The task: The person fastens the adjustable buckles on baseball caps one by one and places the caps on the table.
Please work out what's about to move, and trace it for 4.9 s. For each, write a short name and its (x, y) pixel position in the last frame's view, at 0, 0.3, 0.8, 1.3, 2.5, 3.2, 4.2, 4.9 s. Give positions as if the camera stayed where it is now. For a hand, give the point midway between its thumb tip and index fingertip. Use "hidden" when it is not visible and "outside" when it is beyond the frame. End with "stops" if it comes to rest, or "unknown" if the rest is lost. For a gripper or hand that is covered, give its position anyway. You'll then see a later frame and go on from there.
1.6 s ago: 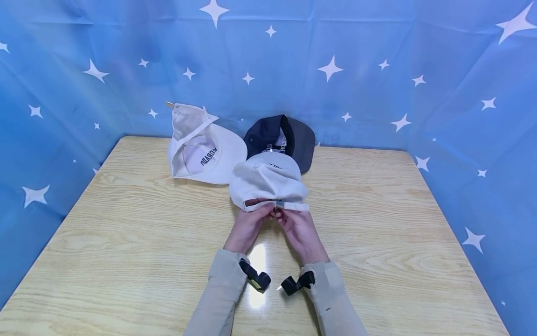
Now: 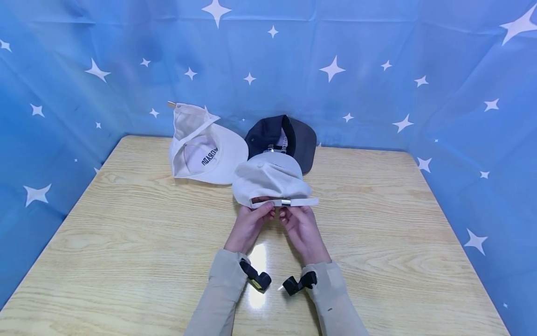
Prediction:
light gray baseball cap: (271, 180) (271, 180) (271, 180) (271, 180) (270, 180) (271, 180) (272, 186) (287, 194)
left hand: (277, 203) (278, 203) (279, 204) (282, 204) (282, 203) (267, 195) (241, 182) (262, 187)
right hand: (293, 203) (292, 203) (289, 205) (289, 206) (290, 205) (294, 201) (316, 192) (326, 191)

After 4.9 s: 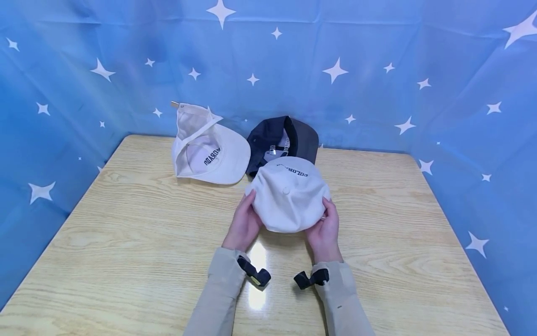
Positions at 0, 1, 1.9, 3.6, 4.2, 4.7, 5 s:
light gray baseball cap: (289, 194) (322, 201) (354, 201) (374, 200) stops
left hand: (265, 187) (293, 196) (329, 205) (350, 201) (352, 200) (331, 195) (309, 187)
right hand: (328, 192) (358, 198) (397, 200) (427, 217) (420, 212) (434, 207) (429, 190)

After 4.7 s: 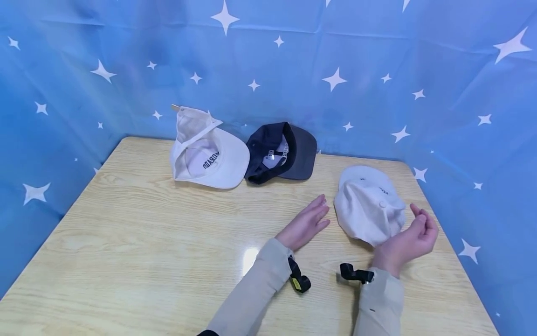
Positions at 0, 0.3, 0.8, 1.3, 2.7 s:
navy baseball cap: (281, 152) (281, 152) (281, 152) (281, 152) (278, 163)
left hand: (330, 200) (308, 192) (271, 188) (256, 183) (277, 186)
right hand: (430, 212) (425, 196) (378, 181) (330, 187) (325, 187)

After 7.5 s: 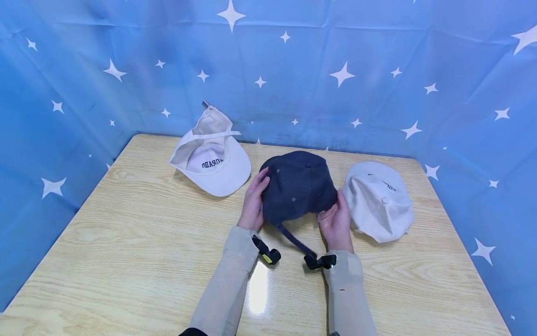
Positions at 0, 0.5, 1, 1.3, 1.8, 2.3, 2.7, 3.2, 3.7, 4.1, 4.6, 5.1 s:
navy baseball cap: (298, 186) (290, 181) (292, 184) (296, 178) (307, 179) (307, 180) (303, 175) (288, 177) (286, 177) (292, 170) stops
left hand: (275, 172) (262, 168) (268, 171) (272, 173) (300, 195) (301, 200) (288, 192) (275, 183) (274, 177) (291, 184) (303, 201) (302, 202)
right hand: (340, 190) (332, 189) (319, 203) (318, 199) (322, 195) (314, 198) (314, 200) (305, 211) (301, 216) (309, 205) (310, 203) (311, 201)

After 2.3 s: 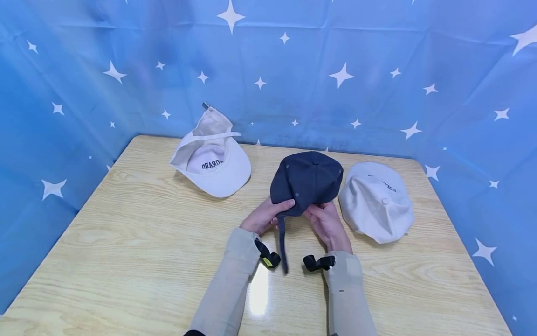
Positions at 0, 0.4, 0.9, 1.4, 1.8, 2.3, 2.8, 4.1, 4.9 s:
navy baseball cap: (307, 181) (302, 175) (288, 178) (286, 177) (292, 171) (290, 168) stops
left hand: (301, 200) (288, 193) (275, 184) (274, 178) (290, 185) (303, 202) (302, 203) (292, 188) (293, 189)
right hand: (314, 199) (314, 201) (305, 212) (301, 217) (309, 206) (310, 204) (311, 202) (318, 197) (314, 197)

